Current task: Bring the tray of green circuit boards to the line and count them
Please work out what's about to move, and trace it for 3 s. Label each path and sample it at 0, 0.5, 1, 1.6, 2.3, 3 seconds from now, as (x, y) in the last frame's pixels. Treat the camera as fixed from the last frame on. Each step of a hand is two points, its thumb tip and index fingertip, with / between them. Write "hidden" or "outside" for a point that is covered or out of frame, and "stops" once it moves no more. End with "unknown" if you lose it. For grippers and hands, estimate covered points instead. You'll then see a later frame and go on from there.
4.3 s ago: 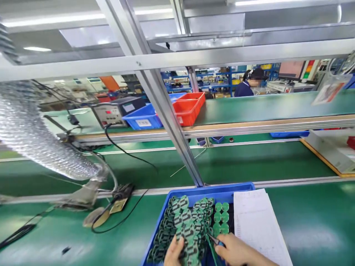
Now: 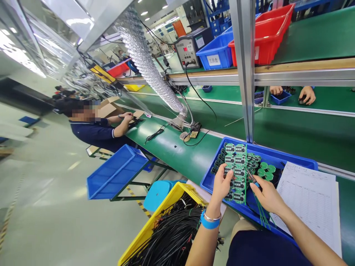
blue-handled pliers: (254, 181) (254, 182) (258, 185) (261, 193) (255, 181) (252, 191)
green circuit board panel with components: (236, 174) (238, 175) (243, 180) (240, 170) (244, 170) hidden
green circuit board panel with components: hidden hidden hidden (221, 158) (228, 164) (229, 176)
left hand: (233, 171)/(231, 166) (236, 171)/(234, 167) (242, 175)/(243, 170) (234, 165)/(234, 162) (224, 163)/(225, 165) (228, 174)/(228, 176)
right hand: (251, 184)/(247, 179) (251, 185)/(249, 183) (254, 189)/(253, 194) (264, 199)/(260, 191) (252, 184)/(250, 179) (248, 194)/(246, 189)

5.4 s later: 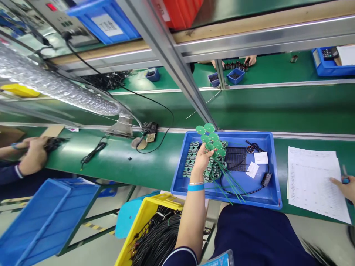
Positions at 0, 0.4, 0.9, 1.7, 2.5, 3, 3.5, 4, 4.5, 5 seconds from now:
blue-handled pliers: (345, 177) (306, 160) (303, 162) stops
white printed paper forms: (316, 183) (308, 175) stops
plain green panel of round boards: (211, 140) (209, 141) (179, 141) (174, 173) (178, 169) (187, 165) (186, 165) (214, 163) (239, 162) (239, 162)
thin green board edge strips: (231, 184) (231, 184) (231, 184) (231, 184) (231, 184) (205, 190) (213, 181) (237, 185) stops
left hand: (215, 152)/(212, 143) (213, 156)/(208, 146) (187, 152)/(181, 144) (182, 177)/(180, 173) (179, 167)/(181, 168) (186, 162)/(187, 164) (185, 162)/(187, 163) (212, 163)/(213, 161) unknown
right hand: (334, 177)/(343, 180) (299, 158)/(305, 159) (260, 155)/(256, 147) (264, 175)/(259, 176) (222, 157)/(224, 156) (203, 163)/(213, 152) (212, 165)/(213, 155) (227, 161)/(228, 157) (274, 189)/(274, 182) (254, 190)/(255, 187)

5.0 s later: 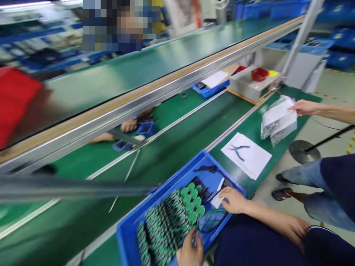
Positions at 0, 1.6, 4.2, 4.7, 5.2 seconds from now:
blue-handled pliers: (237, 150) (250, 142) (228, 156) (211, 182) (194, 208)
white printed paper forms: (246, 154) (236, 152) (210, 186) (215, 173) (210, 182)
right hand: (218, 204)/(219, 200) (248, 148)/(249, 144) unknown

